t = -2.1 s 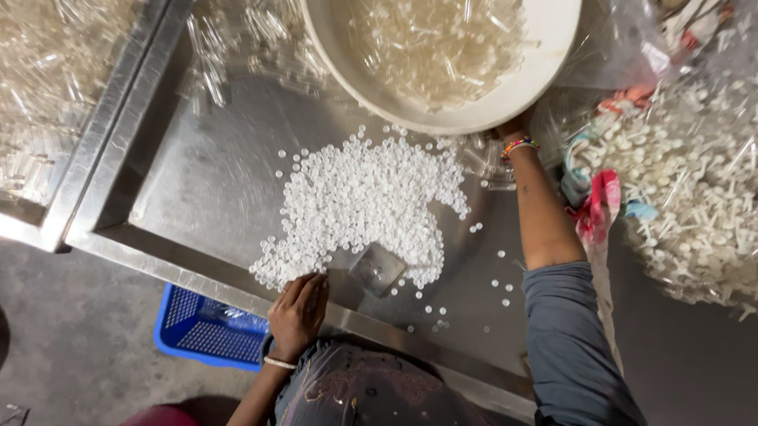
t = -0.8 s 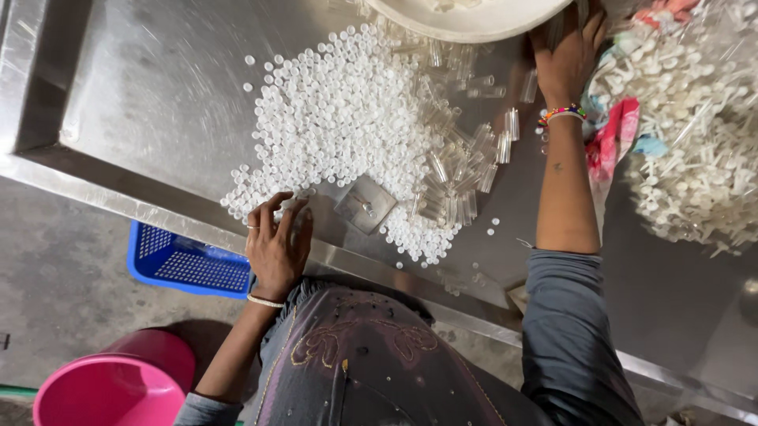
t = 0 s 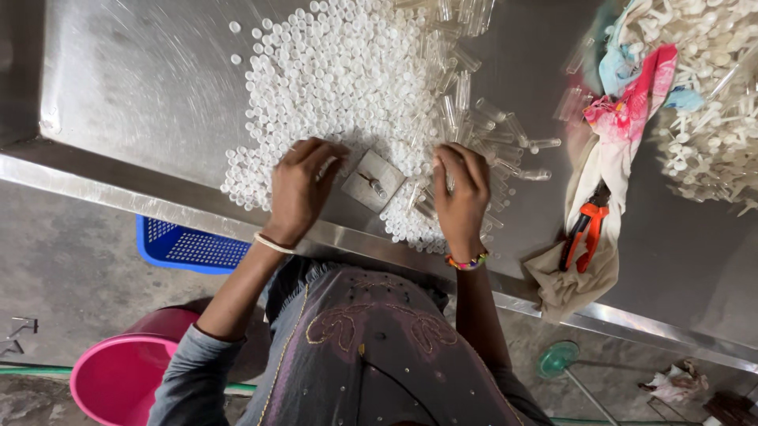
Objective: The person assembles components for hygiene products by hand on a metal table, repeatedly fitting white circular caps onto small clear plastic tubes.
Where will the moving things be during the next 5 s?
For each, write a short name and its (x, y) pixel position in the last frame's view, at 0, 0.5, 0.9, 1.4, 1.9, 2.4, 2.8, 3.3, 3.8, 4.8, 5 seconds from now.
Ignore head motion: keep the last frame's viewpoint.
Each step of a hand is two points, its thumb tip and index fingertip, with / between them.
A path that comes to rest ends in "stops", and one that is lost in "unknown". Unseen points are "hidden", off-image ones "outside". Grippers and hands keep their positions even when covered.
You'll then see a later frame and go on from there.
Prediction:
handful of small clear tubes with white caps: hidden hidden (404, 191) (398, 188) (392, 184) (385, 181) (400, 193) (394, 201) (399, 196) (449, 171) (443, 167)
left hand: (341, 159)/(342, 153) (378, 201)/(377, 187) (368, 203)/(373, 185) (367, 199)/(369, 176) (264, 46)/(274, 36) outside (356, 124)/(379, 153) outside outside/(487, 411) (334, 149)/(331, 125) (321, 150)/(319, 142)
right hand: (436, 159)/(436, 147) (415, 129)/(407, 110) (394, 182)/(398, 162) (372, 184)/(386, 188) (363, 184)/(369, 176) (379, 188)/(384, 178) (384, 190)/(390, 183) (378, 198)/(386, 191) (384, 193)/(392, 186) (461, 163)/(441, 167) (424, 161)/(427, 152)

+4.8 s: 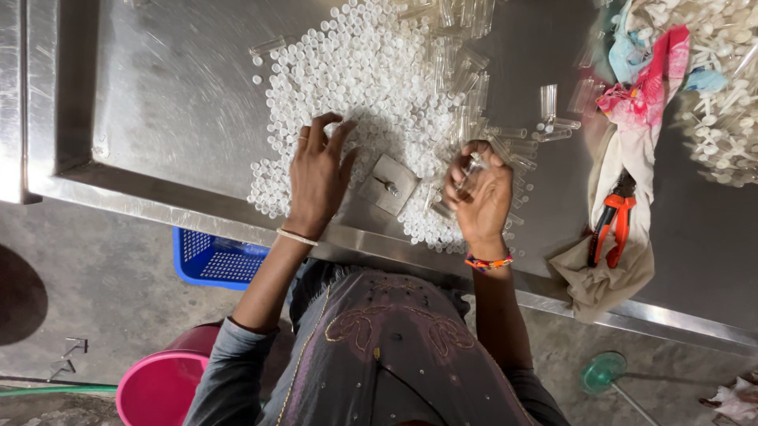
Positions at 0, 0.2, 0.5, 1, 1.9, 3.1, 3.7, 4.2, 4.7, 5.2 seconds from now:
handful of small clear tubes with white caps: (474, 166) (468, 163) (456, 172) (435, 187) hidden (447, 200) (448, 192) (449, 186) (443, 161) (431, 180)
left hand: (361, 151)/(357, 127) (348, 152)/(346, 144) (361, 154)/(361, 140) (395, 173)/(398, 163) (370, 160)/(371, 142) (402, 190)/(406, 174) (382, 168)/(383, 157) (384, 157)/(384, 147) (396, 179)/(402, 170) (390, 168)/(393, 151)
right hand: (486, 157)/(465, 162) (449, 158)/(452, 149) (448, 156)/(439, 134) (415, 174)/(425, 182) (401, 175)/(410, 169) (431, 183)/(440, 190) (401, 182)/(401, 177) (431, 161)/(436, 163) (426, 150)/(429, 135) (393, 177)/(404, 176)

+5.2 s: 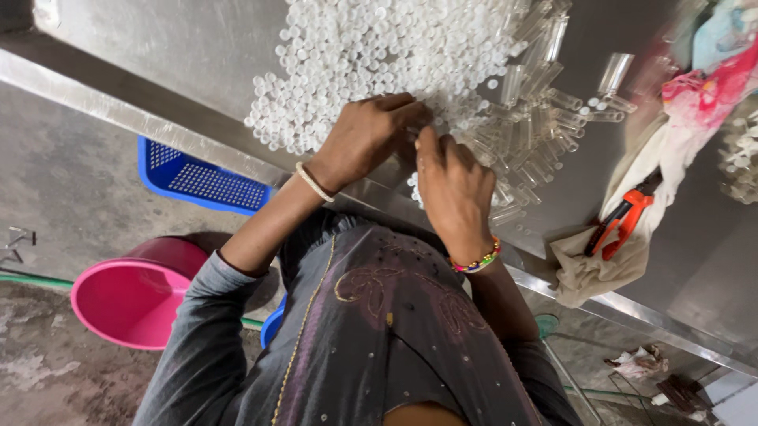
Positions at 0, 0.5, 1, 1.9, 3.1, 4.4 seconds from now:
handful of small clear tubes with white caps: (465, 158) (447, 177) (499, 123) hidden (480, 178) (432, 171)
left hand: (420, 135)/(429, 115) (404, 111)/(405, 104) (425, 154)/(435, 137) (410, 110)/(427, 77) (444, 145)/(436, 129) (413, 152)/(419, 134)
right hand: (424, 147)/(436, 147) (434, 155)/(447, 150) (487, 118)/(494, 107) (431, 149)/(432, 144) (461, 162)/(469, 159) (421, 166)/(435, 155)

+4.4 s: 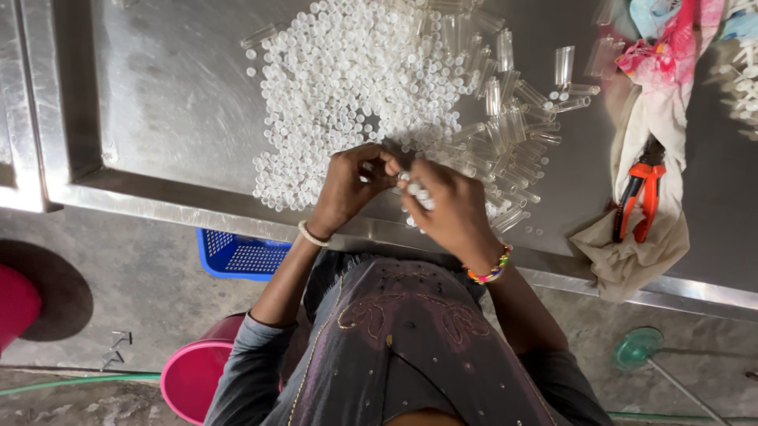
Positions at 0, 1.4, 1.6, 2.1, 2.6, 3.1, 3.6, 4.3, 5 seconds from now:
handful of small clear tubes with white caps: (416, 192) (426, 195) (423, 195) (417, 194) (435, 197) (456, 200) (408, 187) (417, 189) (427, 191)
left hand: (397, 180)/(397, 163) (398, 177)/(399, 158) (386, 168)/(395, 149) (374, 147)/(374, 139) (384, 162)/(386, 152) (391, 185)/(396, 173) (380, 156)/(383, 139) (397, 158)/(390, 156) (393, 181)/(388, 171)
right hand: (404, 190)/(414, 176) (409, 186)/(412, 174) (412, 187)/(395, 163) (392, 179)/(402, 176) (407, 57)/(403, 22) (427, 190)/(434, 178) (399, 176)/(398, 159) (421, 43)/(399, 17) (405, 186)/(407, 176)

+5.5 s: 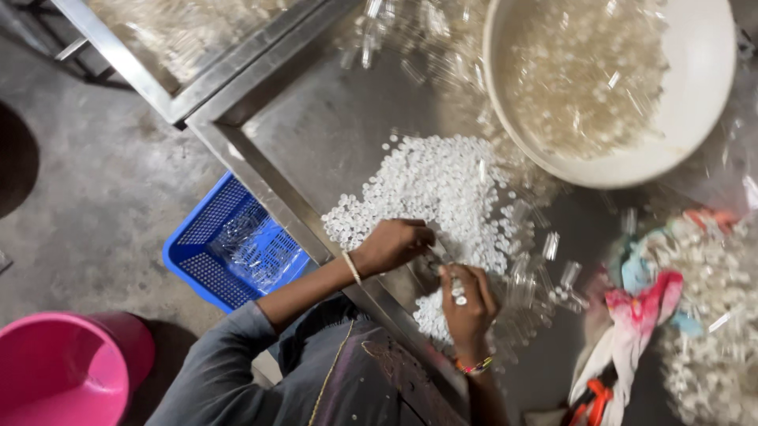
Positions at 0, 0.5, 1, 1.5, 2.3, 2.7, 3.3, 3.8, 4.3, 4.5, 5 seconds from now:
handful of small clear tubes with white caps: (458, 291) (536, 111) hidden hidden hidden hidden hidden hidden hidden hidden hidden
handful of small clear tubes with white caps: hidden hidden hidden (485, 294) (455, 265) (443, 263) (465, 268) (464, 275) (478, 264) (483, 260) (495, 251)
left hand: (430, 248)/(430, 243) (427, 239)/(431, 232) (426, 233)/(427, 229) (437, 233)/(436, 229) (450, 273)/(454, 255) (435, 246)/(445, 223) (449, 266)/(460, 265) (444, 271)/(455, 270) (437, 262)/(450, 253) (455, 224)/(469, 212) (445, 224)/(450, 219)
right hand: (446, 265)/(459, 261) (525, 119)/(516, 107) (465, 199)/(455, 180) (479, 283)/(484, 296) (459, 268)/(461, 269) (448, 272)/(454, 264) (473, 272)/(471, 278) (473, 270)/(472, 282) (442, 265)/(450, 265) (440, 262)/(447, 261) (490, 239)/(494, 240)

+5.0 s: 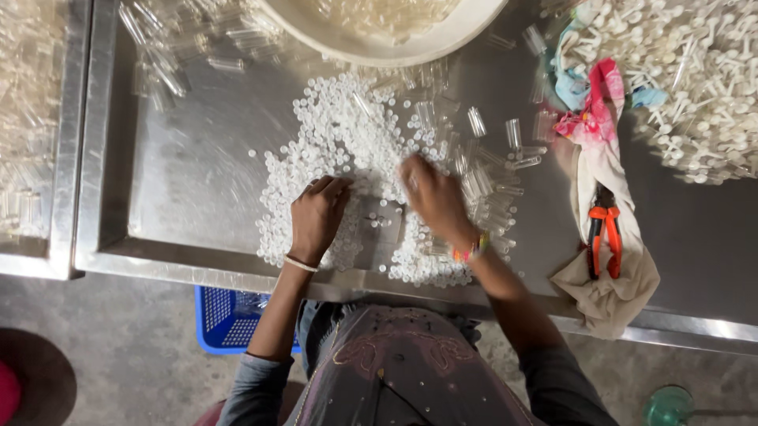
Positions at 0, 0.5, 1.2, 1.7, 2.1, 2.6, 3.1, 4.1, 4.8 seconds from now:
handful of small clear tubes with white caps: (412, 180) (390, 180) (388, 183) (386, 185) (360, 159) (414, 233) (420, 233) (430, 234) (426, 218)
left hand: (348, 192)/(350, 183) (375, 228)/(379, 215) (363, 223)/(364, 208) (354, 201)/(353, 197) (370, 224)/(370, 217) (376, 236)/(380, 231) (351, 211)/(355, 203) (348, 201)/(347, 188) (366, 222)/(370, 214)
right hand: (401, 173)/(405, 171) (386, 183)/(390, 172) (384, 226)/(376, 211) (371, 175)/(381, 178) (356, 165)/(362, 154) (404, 224)/(414, 234) (378, 231)/(373, 218) (417, 217)/(428, 226) (418, 212)/(422, 204)

